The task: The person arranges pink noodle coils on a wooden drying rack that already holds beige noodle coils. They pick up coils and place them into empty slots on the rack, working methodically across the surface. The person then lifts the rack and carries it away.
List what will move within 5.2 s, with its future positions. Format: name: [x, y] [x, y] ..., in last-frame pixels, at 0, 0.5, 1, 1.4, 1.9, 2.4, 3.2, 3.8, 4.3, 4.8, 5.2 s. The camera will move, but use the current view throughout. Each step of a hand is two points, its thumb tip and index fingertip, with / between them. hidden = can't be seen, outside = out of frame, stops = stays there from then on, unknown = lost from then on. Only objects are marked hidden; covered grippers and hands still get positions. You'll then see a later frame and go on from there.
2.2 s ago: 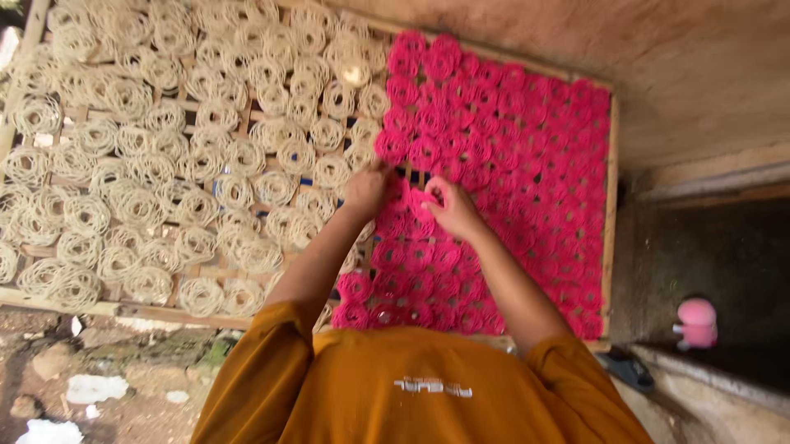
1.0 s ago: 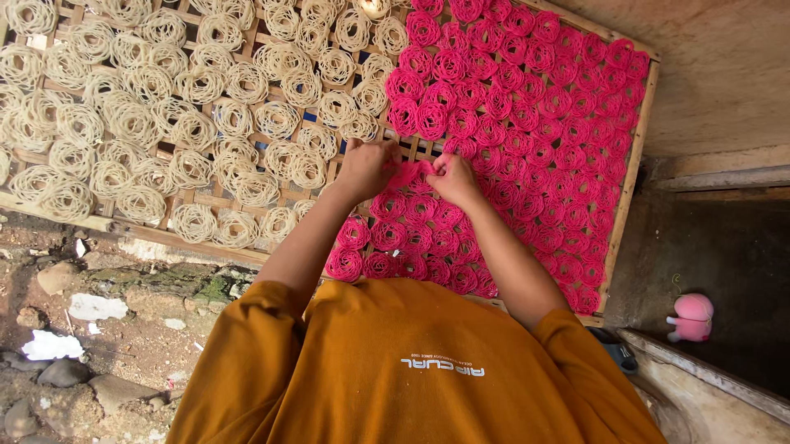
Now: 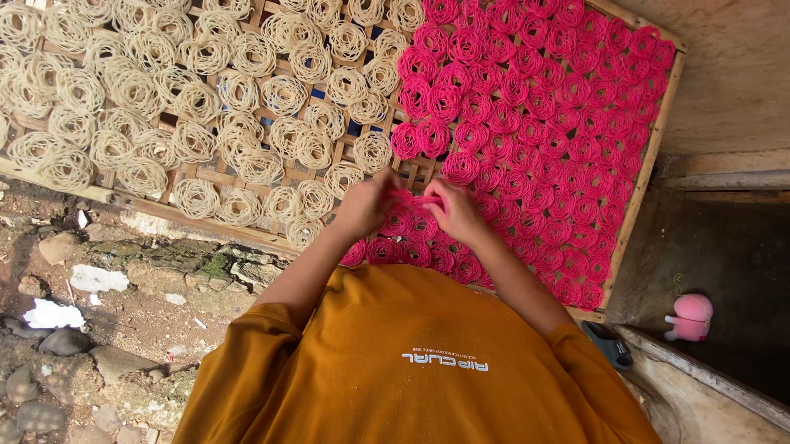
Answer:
pink noodle coil: [358, 215] [358, 215] [358, 215] [358, 215] [358, 215] [358, 215] [358, 215] [358, 215] [353, 211] [356, 206] [458, 207]
pink noodle coil: [353, 253] [353, 253] [353, 253] [353, 253] [353, 253] [353, 253] [353, 253] [353, 253] [344, 248] [341, 259] [336, 234]
pink noodle coil: hidden hidden hidden hidden [392, 247] [392, 247] [402, 219] [414, 226] stops
pink noodle coil: hidden hidden hidden hidden [425, 246] [425, 246] [437, 230] [433, 219] [438, 217] [442, 216] [446, 215]
left hand: [396, 200]/[394, 186] [388, 199]/[402, 168] [385, 193]/[379, 180] [394, 186]/[393, 169] [403, 206]/[406, 195] [369, 226]/[374, 191] [404, 219]/[408, 207] [392, 253]/[403, 221] [355, 249]/[356, 239] [364, 259]/[364, 241] [346, 225]/[345, 220]
right hand: [423, 206]/[429, 200] [430, 199]/[426, 176] [421, 216]/[427, 198] [428, 204]/[435, 191] [434, 218]/[440, 206] [419, 237]/[421, 215] [427, 227]/[424, 215] [426, 238]/[412, 219] [378, 213]/[377, 208] [384, 188]/[380, 182] [465, 197]/[461, 186]

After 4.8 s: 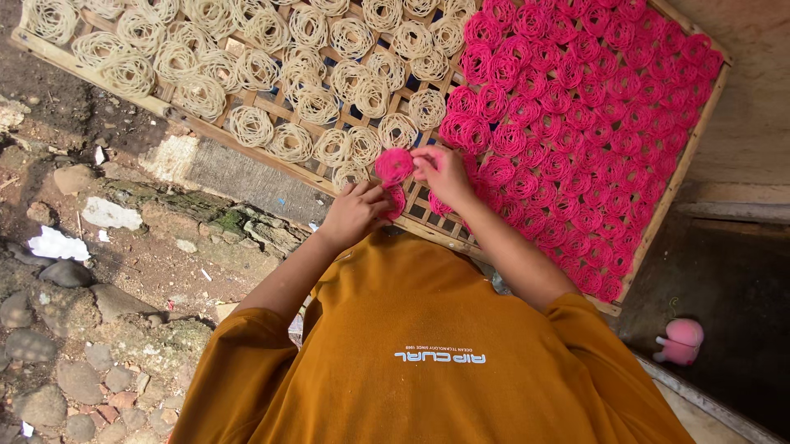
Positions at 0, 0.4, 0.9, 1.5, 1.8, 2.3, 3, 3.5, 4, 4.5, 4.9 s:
pink noodle coil: [395, 165] [499, 176] hidden hidden hidden hidden hidden hidden hidden hidden hidden
pink noodle coil: [393, 201] [395, 173] [432, 193] [432, 193] hidden hidden hidden hidden hidden hidden hidden
pink noodle coil: hidden hidden hidden hidden [600, 12] [599, 11] outside outside stops
left hand: [388, 224]/[390, 206] [375, 188]/[374, 184] [415, 208]/[450, 194] [444, 183]/[470, 170] [534, 64]/[558, 27] [524, 16]/outside outside [540, 4]/[537, 2] [525, 34]/[531, 26] [535, 34]/[543, 23] [527, 41]/[532, 17]
right hand: [414, 159]/[411, 152] [494, 176]/[493, 165] [459, 242]/[471, 233] [519, 195]/[532, 182] [575, 86]/[587, 71] [568, 38]/[570, 36] [593, 23]/[593, 15] [601, 48]/[608, 40] [592, 69]/[601, 67] [578, 77]/[596, 74] [569, 89]/[582, 80]

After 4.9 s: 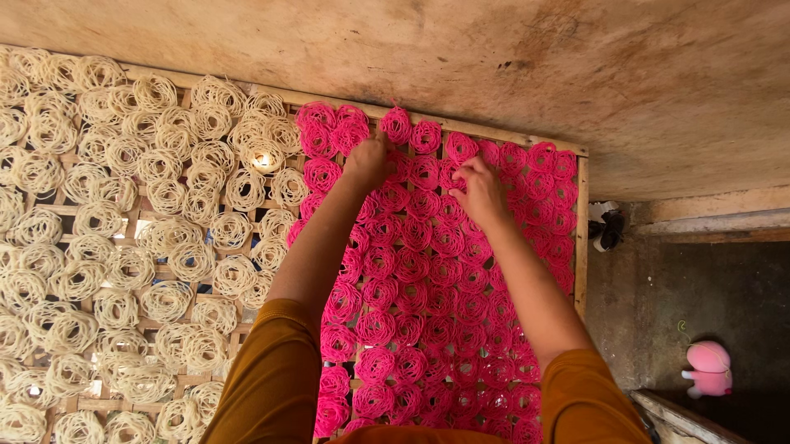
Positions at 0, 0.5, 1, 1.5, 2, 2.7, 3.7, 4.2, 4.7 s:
pink noodle coil: [454, 176] [484, 144] [481, 146] stops
pink noodle coil: [393, 165] [428, 144] [401, 156] [391, 154] [391, 154] hidden hidden hidden hidden
pink noodle coil: hidden hidden hidden [420, 205] [444, 167] [447, 160] stops
pink noodle coil: hidden hidden hidden hidden [384, 181] [393, 161] [393, 174] stops
left hand: [392, 165]/[388, 144] [401, 157]/[396, 149] [391, 156]/[387, 147] [398, 198]/[400, 178] [390, 178]/[382, 183] [379, 159]/[375, 150] [358, 178]/[356, 154] [381, 221]/[380, 207] [391, 228]/[389, 223]
right hand: [449, 193]/[457, 181] [497, 151]/[497, 152] [424, 151]/[423, 146] [414, 211]/[423, 198] [463, 183]/[465, 180] [452, 207]/[455, 206] [418, 185]/[431, 168] [401, 213]/[409, 197] [419, 215]/[419, 204]

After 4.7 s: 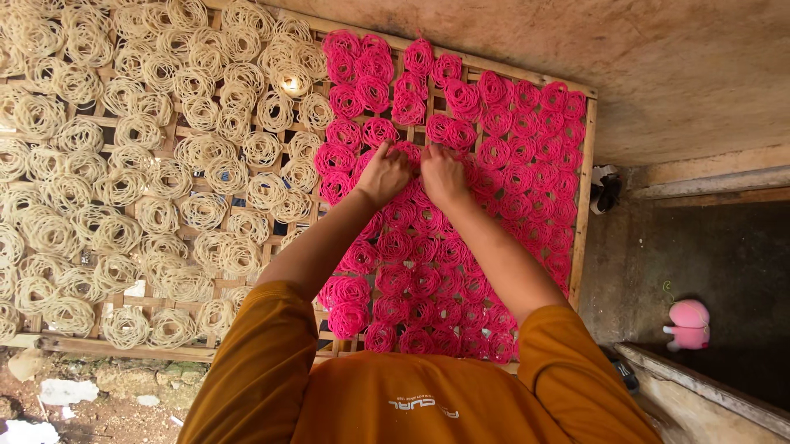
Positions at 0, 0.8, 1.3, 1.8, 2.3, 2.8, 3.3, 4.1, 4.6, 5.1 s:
pink noodle coil: hidden [460, 168] [507, 155] [494, 153] hidden hidden hidden hidden hidden hidden
pink noodle coil: hidden hidden hidden [398, 152] [413, 180] [413, 180] [413, 180] hidden hidden hidden
pink noodle coil: hidden hidden [427, 193] [426, 190] [459, 164] [458, 157] hidden hidden hidden hidden
left hand: [401, 171]/[400, 166] [395, 166]/[401, 147] [410, 203]/[403, 176] [387, 162]/[379, 163] [379, 175]/[375, 171] [389, 192]/[387, 182] [402, 198]/[413, 169] [407, 212]/[415, 195] [387, 211]/[387, 206] [387, 221]/[397, 211]
right hand: [429, 159]/[430, 148] [453, 176]/[460, 176] [516, 162]/[518, 164] [415, 203]/[427, 191] [463, 168]/[468, 167] [451, 199]/[458, 193] [476, 180]/[482, 173] [438, 217]/[445, 197] [432, 220]/[437, 217] [463, 220]/[463, 221]

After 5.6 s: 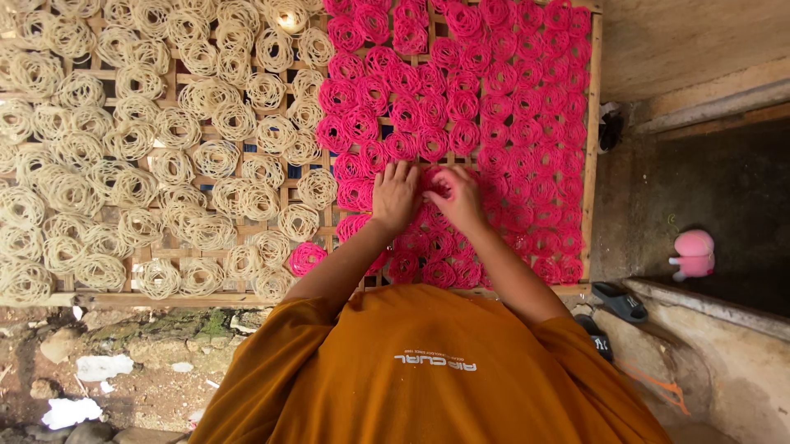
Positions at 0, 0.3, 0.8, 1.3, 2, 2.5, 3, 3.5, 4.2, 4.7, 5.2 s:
pink noodle coil: [434, 183] [436, 180] [449, 153] [438, 168] [438, 168] hidden hidden hidden hidden hidden hidden
pink noodle coil: hidden hidden hidden hidden hidden hidden hidden hidden [421, 231] [444, 232] [458, 226]
left hand: [423, 197]/[414, 172] [422, 171]/[420, 167] [407, 159]/[403, 154] [425, 214]/[421, 188] [397, 190]/[398, 182] [404, 224]/[417, 210] [416, 223]/[423, 215] [404, 220]/[407, 212] [400, 231]/[420, 207] [426, 250]/[446, 209] [396, 225]/[400, 203]
right hand: [428, 192]/[437, 178] [430, 194]/[436, 175] [466, 162]/[465, 163] [463, 183]/[468, 185] [443, 206]/[454, 201] [436, 225]/[432, 207] [450, 231]/[456, 225] [459, 222]/[467, 223] [409, 247]/[425, 235] [452, 228]/[449, 215] [458, 227]/[473, 212]

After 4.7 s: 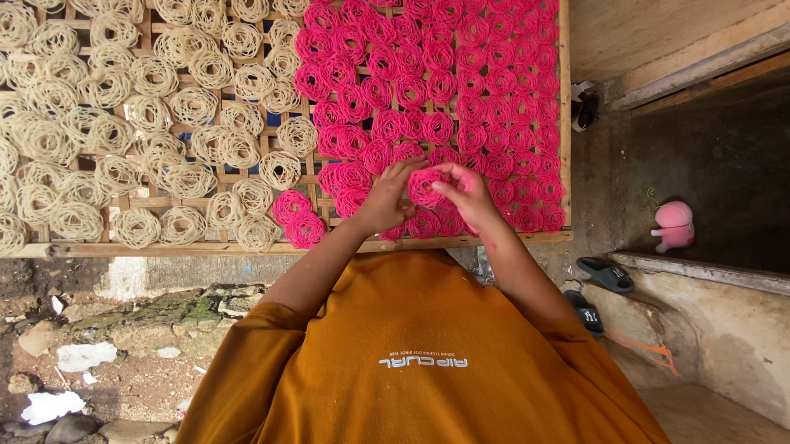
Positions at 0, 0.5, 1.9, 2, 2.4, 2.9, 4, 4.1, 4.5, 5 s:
pink noodle coil: [443, 158] [443, 158] [438, 160] [438, 160] [439, 161] [475, 150] [440, 184] stops
pink noodle coil: hidden hidden hidden hidden hidden hidden [469, 171] [465, 173] [496, 152] [498, 141]
left hand: [411, 207]/[427, 162] [381, 188]/[383, 166] [419, 212]/[424, 203] [420, 211]/[426, 200] [421, 216]/[424, 202] [425, 217]/[436, 202] [433, 225]/[441, 204] [426, 249]/[432, 224] [424, 247]/[432, 226] [413, 245]/[419, 235]
right hand: [434, 183]/[431, 170] [441, 188]/[455, 172] [442, 170]/[442, 171] [446, 164]/[448, 168] [438, 171]/[443, 171] [485, 160]/[492, 162] [456, 183]/[465, 174] [460, 178]/[465, 175] [510, 157]/[512, 155] [445, 237]/[459, 225]

